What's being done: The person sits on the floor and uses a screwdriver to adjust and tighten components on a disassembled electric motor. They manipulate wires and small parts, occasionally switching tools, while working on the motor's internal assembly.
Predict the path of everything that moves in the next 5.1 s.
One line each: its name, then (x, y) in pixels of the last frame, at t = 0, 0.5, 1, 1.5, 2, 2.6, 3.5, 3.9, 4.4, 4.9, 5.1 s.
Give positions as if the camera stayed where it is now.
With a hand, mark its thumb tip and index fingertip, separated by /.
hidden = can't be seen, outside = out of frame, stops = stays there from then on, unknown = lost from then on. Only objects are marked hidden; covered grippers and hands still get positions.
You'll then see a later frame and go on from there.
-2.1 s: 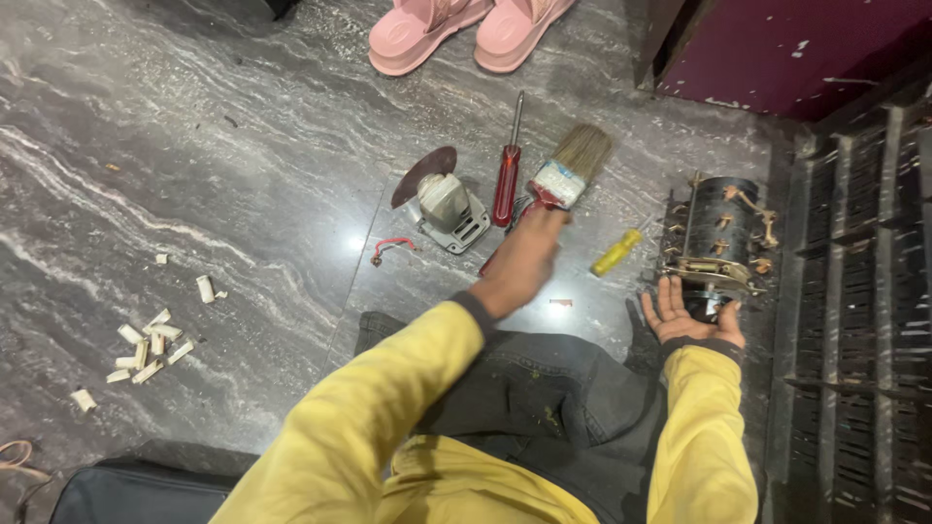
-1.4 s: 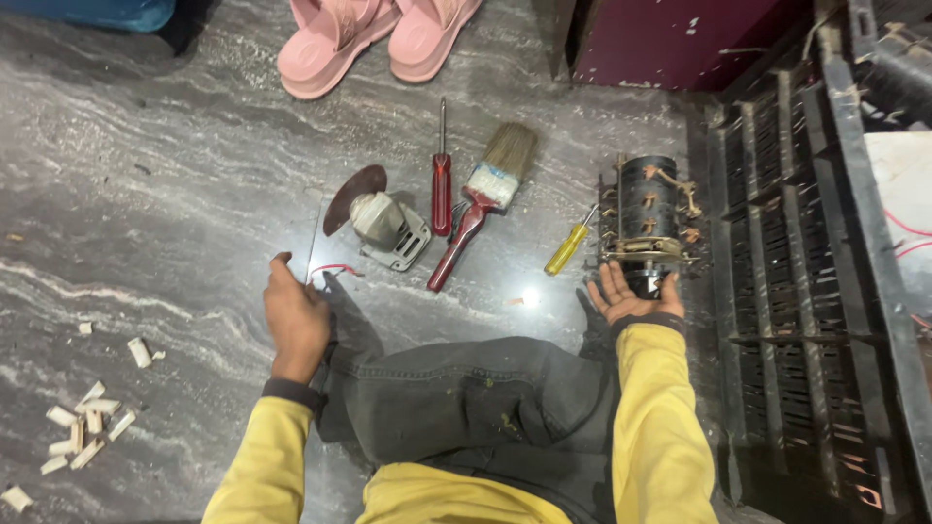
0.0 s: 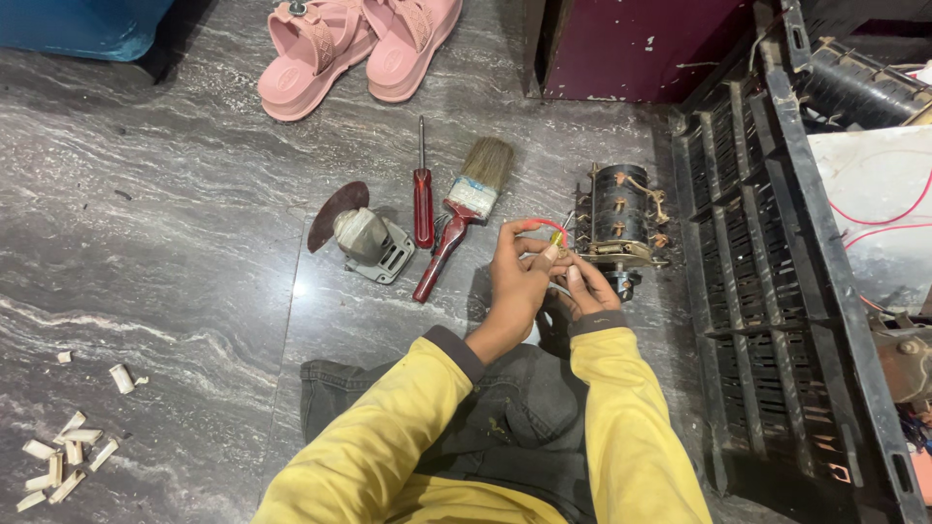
short red wire: (550, 226) (556, 233) (569, 253) (601, 278) (565, 282) (598, 297) (575, 285) (568, 271) (564, 279) (557, 277) (553, 276)
small motor assembly with brass end plate: (903, 361) (903, 361) (903, 361) (903, 361) (903, 361) (903, 361) (903, 361) outside outside (748, 188) (558, 181)
left hand: (554, 249)/(538, 224) (560, 258)/(546, 230) (562, 260)/(549, 234) (565, 265)/(559, 235) (568, 266)/(563, 238) (589, 279)/(597, 244) outside (912, 427)/outside outside (766, 270)/(710, 153) (597, 208)/(523, 165)
right hand: (575, 272)/(568, 254) (575, 274)/(574, 258) (576, 274)/(573, 262) (579, 273)/(580, 261) (579, 274)/(576, 264) (592, 274)/(591, 270) (593, 279)/(591, 273) (593, 277)/(590, 269) (588, 278)/(586, 269) (582, 268)/(579, 258) (580, 271)/(576, 260)

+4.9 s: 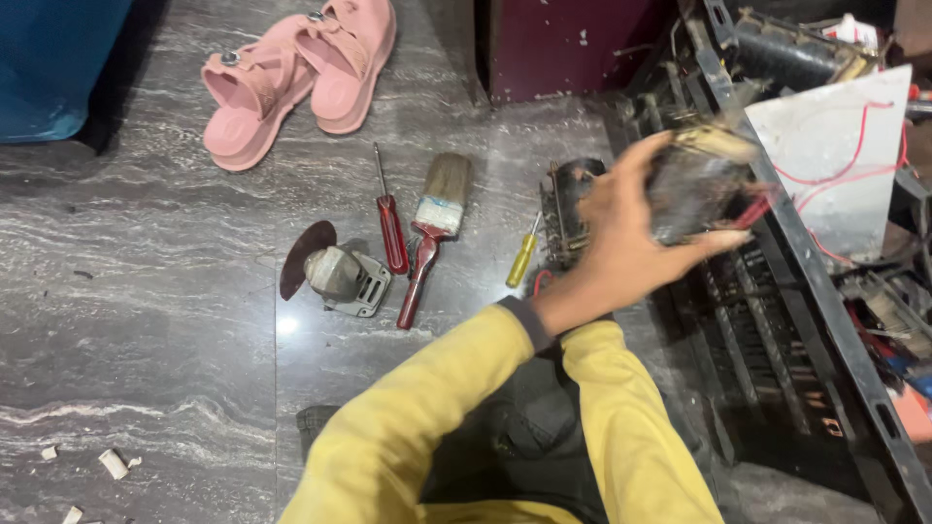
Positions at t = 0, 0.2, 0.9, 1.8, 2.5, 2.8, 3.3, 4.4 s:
short red wire: (540, 278) (536, 278) (530, 272) (547, 248) (547, 245) (563, 247) (556, 238) (541, 238)
small motor assembly with brass end plate: (699, 186) (523, 194) (490, 245) (500, 252) (504, 259) (514, 259) (512, 250) (503, 243)
left hand: (732, 248)/(660, 145) (565, 211)/(487, 180) (519, 270)/(470, 250) (488, 280)/(477, 256) (495, 278)/(492, 257) (509, 285)/(508, 264) (508, 279)/(509, 263) (506, 271)/(507, 257)
right hand: (563, 265)/(558, 255) (561, 268)/(556, 257) (561, 272)/(553, 265) (553, 280)/(555, 265) (548, 284)/(549, 269) (552, 280)/(552, 268) (547, 270)/(547, 260) (543, 263)/(540, 254)

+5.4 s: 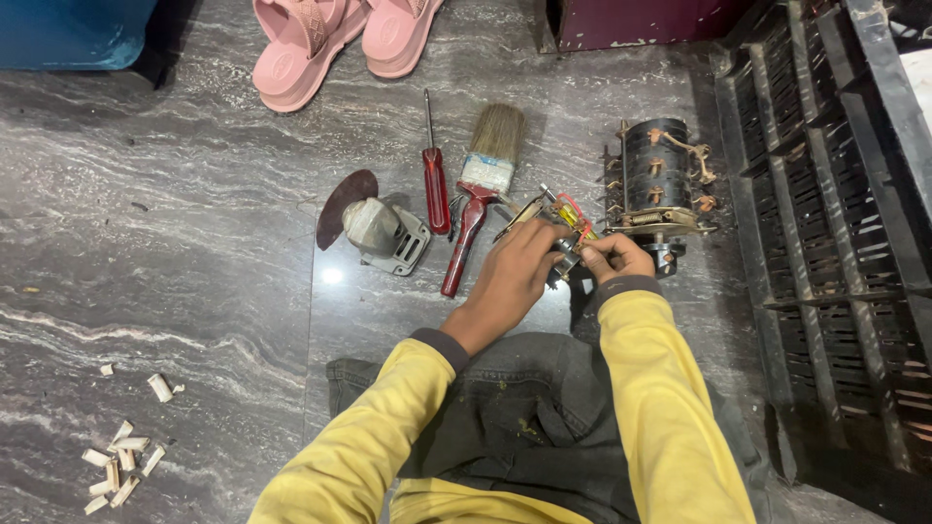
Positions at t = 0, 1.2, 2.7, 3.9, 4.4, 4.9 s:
small motor assembly with brass end plate: (545, 230) (543, 235) (563, 244) (571, 275) (573, 263) (550, 211)
red-handled screwdriver: (434, 172) (434, 172) (449, 113) (796, 130) (818, 162) (844, 219)
left hand: (557, 260)/(566, 234) (563, 267)/(576, 239) (434, 98)/(379, 42) (796, 125)/(838, 28) (834, 128)/(909, 99) (922, 259)/(902, 194)
right hand: (584, 251)/(587, 247) (585, 255)/(588, 242) (599, 263)/(603, 251) (586, 261)/(593, 254) (584, 262)/(591, 255) (573, 262)/(590, 230)

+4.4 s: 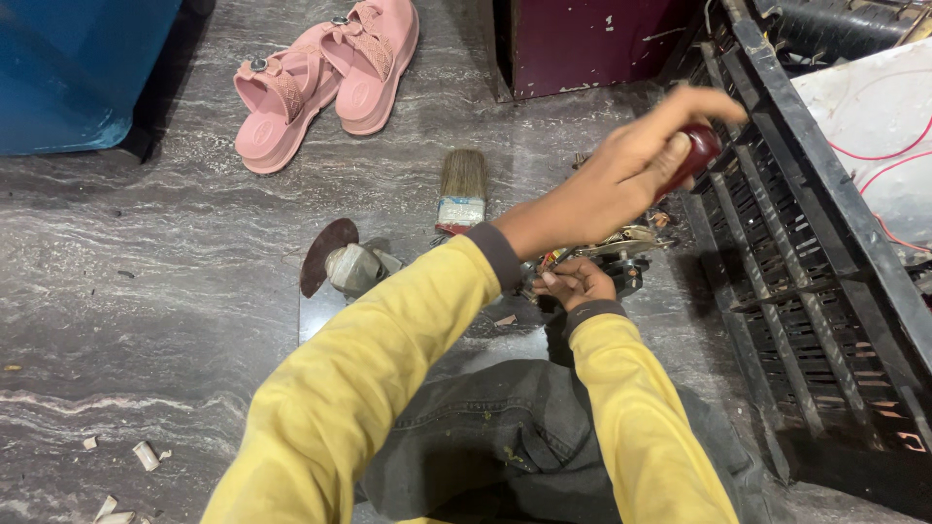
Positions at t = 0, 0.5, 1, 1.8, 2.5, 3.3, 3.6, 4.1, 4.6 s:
small motor assembly with brass end plate: (536, 274) (511, 230) (505, 230) (504, 229) (515, 257) (528, 288) (500, 234) stops
red-handled screwdriver: (684, 160) (715, 202) (713, 241) (646, 216) (660, 171) (655, 184) (674, 212) (691, 227) (682, 241)
left hand: (687, 134)/(732, 109) (767, 224)/(756, 180) (759, 241)/(758, 245) (622, 226)/(673, 216) (659, 171)/(703, 150) (646, 176)/(691, 163) (659, 206)/(708, 199) (733, 260)/(751, 230) (717, 276)/(730, 258)
right hand: (545, 272)/(551, 265) (536, 273)/(548, 244) (562, 235)/(555, 231) (540, 265)/(551, 234) (559, 239)/(563, 226) (543, 263)/(550, 235) (539, 258)/(546, 229) (539, 262)/(546, 233) (542, 276)/(547, 250)

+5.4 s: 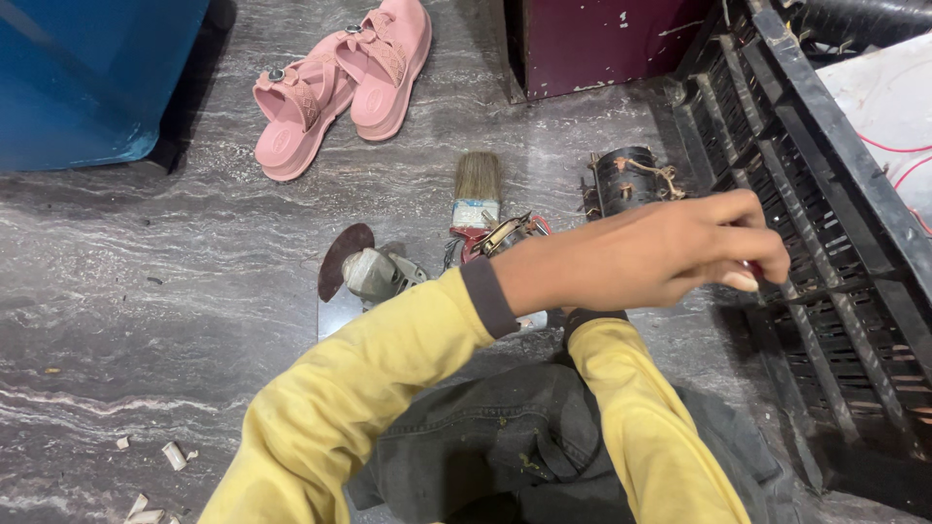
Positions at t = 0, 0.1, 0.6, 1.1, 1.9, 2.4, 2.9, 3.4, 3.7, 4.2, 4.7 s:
small motor assembly with brass end plate: (510, 239) (512, 238) (513, 234) (512, 237) (508, 238) (500, 231) (509, 246) (499, 226) (511, 229) (497, 214) (502, 208)
red-handled screwdriver: (740, 268) (752, 278) (750, 303) (743, 307) (719, 266) (702, 238) (662, 251) (620, 264) (498, 260) (430, 250) (436, 258)
left hand: (738, 287)/(768, 281) (754, 310)/(775, 296) (709, 300)/(762, 314) (797, 361)/(731, 317) (696, 307)/(753, 300) (695, 259)/(744, 250) (696, 232)/(704, 228) (668, 280)/(621, 246) (524, 297)/(504, 276) (396, 322)/(439, 278) (447, 292)/(454, 245)
right hand: (546, 283)/(552, 258) (546, 283)/(552, 258) (537, 277)/(542, 253) (529, 265)/(533, 243) (505, 244)/(508, 222) (481, 229)/(485, 207) (504, 253)/(506, 233) (523, 284)/(526, 266) (516, 262)/(519, 247) (497, 240)/(508, 208) (499, 237)/(501, 216)

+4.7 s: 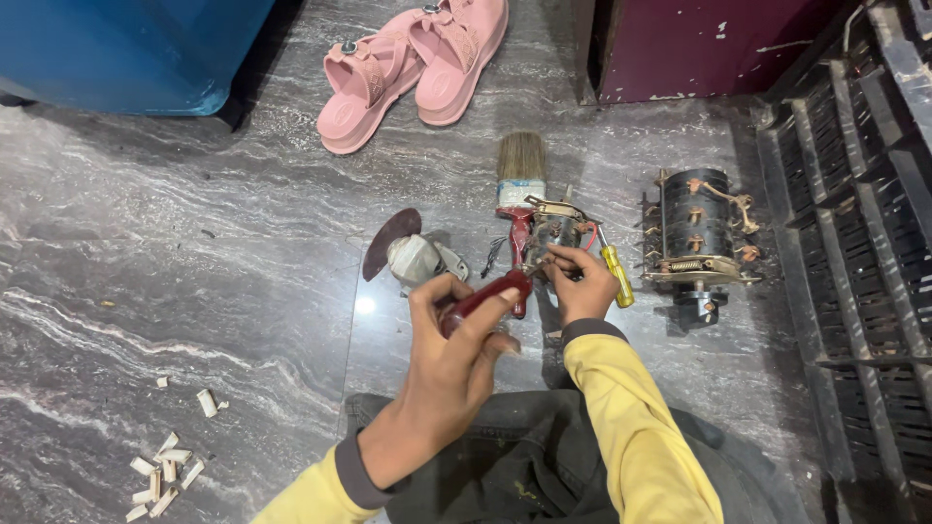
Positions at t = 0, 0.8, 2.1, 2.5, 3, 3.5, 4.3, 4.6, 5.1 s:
red-handled screwdriver: (491, 298) (528, 326) (535, 301) (534, 297) (525, 301) (506, 293) (506, 284) (509, 291) hidden
left hand: (495, 332)/(513, 293) (523, 365)/(572, 343) (536, 355)/(579, 326) (533, 344)/(573, 325) (530, 345)/(568, 327) (497, 323)/(541, 301) (509, 315)/(543, 298) (488, 320)/(545, 288) (499, 345)/(555, 323)

